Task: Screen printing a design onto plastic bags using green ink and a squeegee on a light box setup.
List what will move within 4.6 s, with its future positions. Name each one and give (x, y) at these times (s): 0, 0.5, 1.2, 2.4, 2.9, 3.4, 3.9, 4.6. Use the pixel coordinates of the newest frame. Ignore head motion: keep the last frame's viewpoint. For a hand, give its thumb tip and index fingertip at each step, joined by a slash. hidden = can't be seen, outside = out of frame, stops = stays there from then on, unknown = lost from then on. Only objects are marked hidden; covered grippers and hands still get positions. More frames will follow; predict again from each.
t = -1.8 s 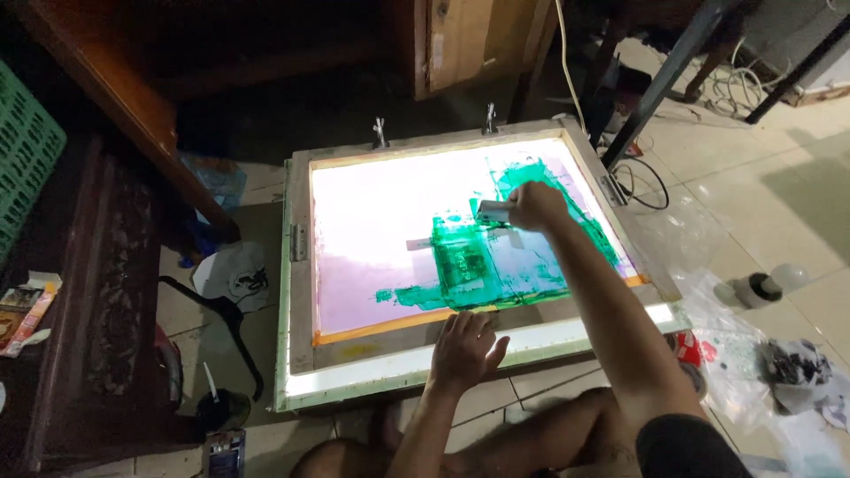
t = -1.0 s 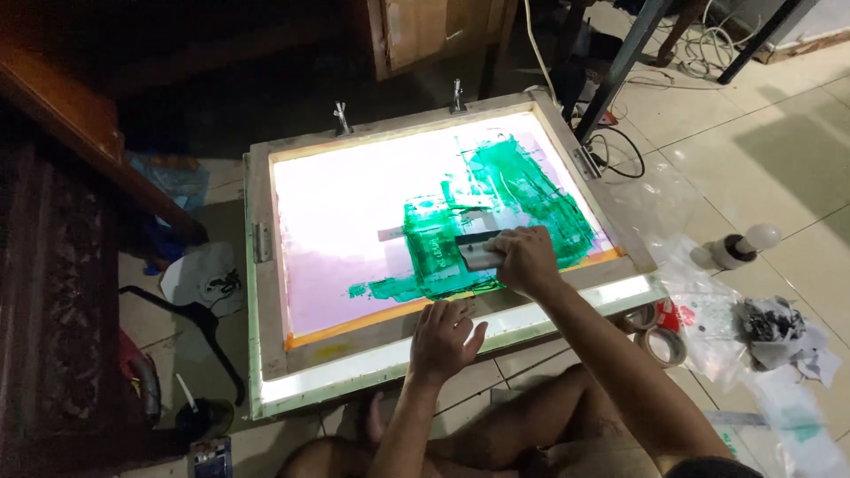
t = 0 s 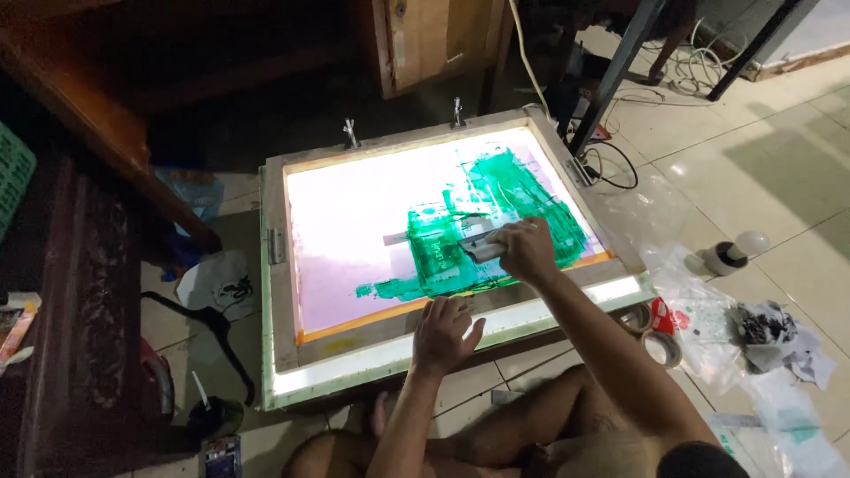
metal squeegee with black blade: (483, 247) (492, 213) (497, 224) (466, 192) (481, 225) (476, 229) (460, 187) (488, 228)
right hand: (498, 244)/(491, 247) (515, 218)/(504, 216) (521, 226)/(506, 223) (490, 193)/(480, 187) (504, 228)/(501, 234) (492, 228)/(492, 236) (480, 190)/(476, 190) (508, 231)/(501, 229)

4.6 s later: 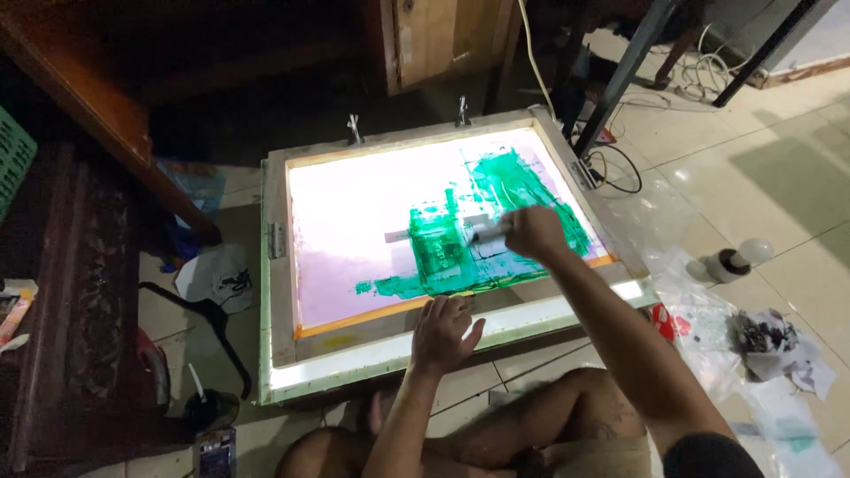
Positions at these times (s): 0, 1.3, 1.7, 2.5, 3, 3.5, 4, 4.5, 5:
metal squeegee with black blade: (491, 232) (470, 192) (463, 198) (488, 230) (433, 223) (432, 234) (430, 202) (427, 208) (445, 201)
right hand: (512, 236)/(504, 233) (490, 199)/(484, 198) (484, 198)/(480, 198) (505, 225)/(496, 219) (454, 221)/(450, 222) (451, 226)/(451, 233) (453, 203)/(443, 196) (452, 207)/(445, 207) (467, 206)/(457, 201)

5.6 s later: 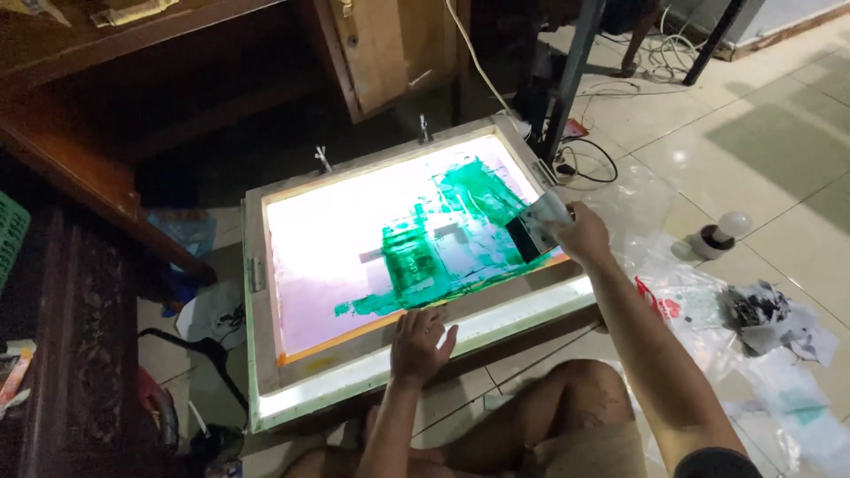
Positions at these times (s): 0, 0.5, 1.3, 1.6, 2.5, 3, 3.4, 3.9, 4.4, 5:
metal squeegee with black blade: (538, 228) (550, 232) (550, 222) (554, 169) (551, 226) (550, 231) (494, 242) (453, 239) (400, 225) (408, 252)
wooden screen printing frame: (405, 246) (405, 246) (420, 234) (411, 204) (420, 237) stops
left hand: (455, 323)/(438, 331) (450, 329)/(443, 327) (439, 330)/(436, 330) (414, 267)/(415, 281) (440, 330)/(437, 332) (443, 329)/(442, 331) (441, 333)/(446, 328) (444, 330)/(443, 325) (449, 336)/(442, 325) (445, 340)/(442, 323)
right hand: (548, 223)/(566, 207) (568, 257)/(584, 231) (571, 216)/(581, 204) (573, 166)/(594, 174) (577, 220)/(589, 217) (578, 226)/(584, 219) (514, 251)/(510, 234) (470, 238)/(462, 232) (423, 220)/(418, 223) (428, 241)/(429, 254)

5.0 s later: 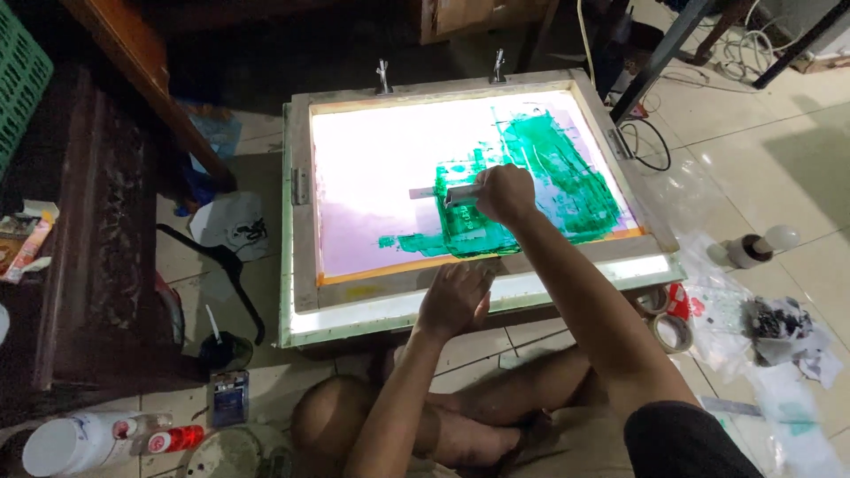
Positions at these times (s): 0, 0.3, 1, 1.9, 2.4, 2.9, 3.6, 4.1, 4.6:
metal squeegee with black blade: (464, 194) (473, 215) (497, 223) (519, 244) (518, 244) (532, 179) (533, 172) stops
wooden screen printing frame: (466, 186) (466, 186) (466, 186) (466, 186) (471, 186) (489, 152) stops
left hand: (491, 290)/(489, 272) (489, 292)/(490, 273) (487, 295)/(489, 276) (491, 280)/(493, 275) (500, 281)/(496, 285) (520, 212)/(505, 226) (483, 220)/(457, 203) (444, 212)/(450, 230) (462, 279)/(461, 266)
right hand: (488, 186)/(486, 200) (495, 213)/(495, 224) (523, 236)/(511, 222) (556, 264)/(529, 248) (546, 277)/(534, 249) (572, 211)/(571, 177) (573, 197)/(570, 166) (573, 202)/(565, 165) (570, 197)/(562, 165)

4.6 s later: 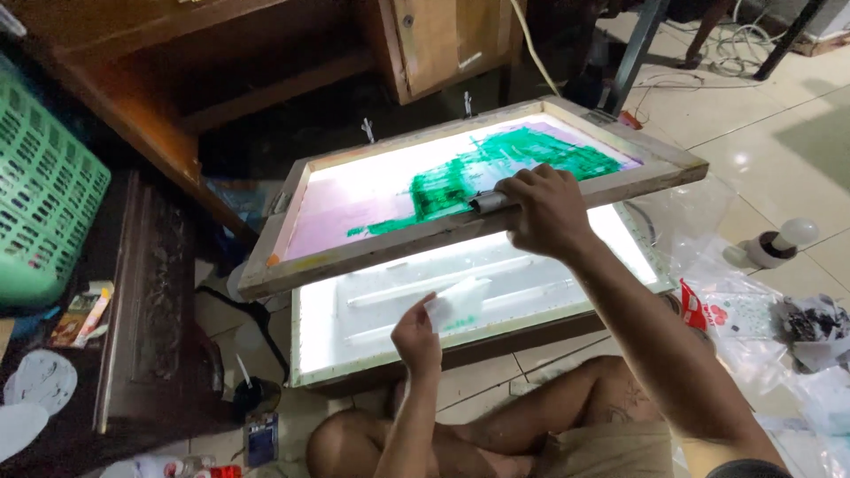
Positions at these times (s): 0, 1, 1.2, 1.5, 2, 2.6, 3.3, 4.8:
metal squeegee with black blade: (490, 202) (499, 264) (498, 267) (498, 269) (516, 267) stops
wooden screen printing frame: (453, 187) (455, 219) stops
clear plastic bag with green print: (460, 304) (489, 363) (488, 363) (485, 360) (506, 368) (553, 373) (693, 337) (692, 382)
left hand: (434, 307)/(432, 295) (463, 365)/(458, 343) (462, 370)/(459, 346) (461, 367)/(455, 345) (493, 369)/(485, 350) (526, 401)/(511, 362) (569, 372)/(566, 362) (536, 388)/(536, 378)
right hand: (516, 222)/(502, 194) (522, 293)/(503, 262) (521, 294)/(502, 265) (531, 291)/(502, 265) (541, 358)/(534, 359) (587, 353)/(580, 347) (712, 347)/(725, 341) (814, 373)/(825, 379)

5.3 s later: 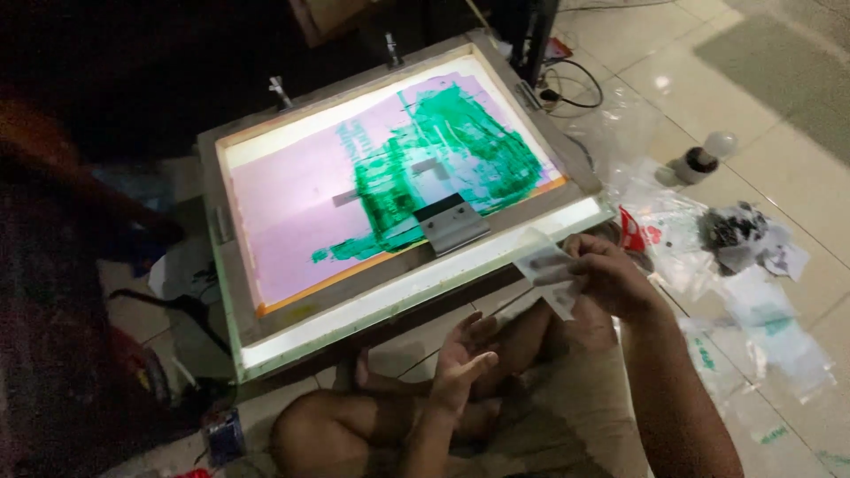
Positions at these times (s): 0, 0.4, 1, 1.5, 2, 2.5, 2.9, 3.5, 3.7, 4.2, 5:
metal squeegee with black blade: (450, 224) (450, 224) (450, 224) (450, 224) (450, 224) (450, 224) (450, 224) (446, 218) (442, 217) (447, 117) (440, 101)
wooden screen printing frame: (385, 183) (385, 183) (385, 183) (385, 183) (385, 183) (385, 183) (385, 183) (385, 183) (381, 178) (374, 129) (361, 115)
clear plastic bag with green print: (547, 274) (404, 298) (400, 309) (366, 360) (359, 367) (399, 323) (425, 328) (476, 366) (470, 357) (426, 237) (406, 211)
left hand: (492, 360)/(480, 316) (406, 355)/(410, 314) (359, 358)/(359, 356) (349, 364)/(342, 361) (324, 373)/(322, 366) (312, 350)/(329, 346) (392, 300)/(379, 288) (451, 240)/(477, 216) (445, 237)/(477, 215) (421, 169)/(449, 99) (412, 156)/(425, 88)
right hand: (578, 268)/(580, 262) (440, 279)/(433, 274) (446, 287)/(454, 278) (403, 391)/(406, 331) (387, 433)/(368, 363) (448, 306)/(445, 313) (452, 292)/(454, 295) (482, 318)/(493, 330) (482, 310)/(492, 324) (470, 217)/(470, 228) (439, 218)/(453, 193)

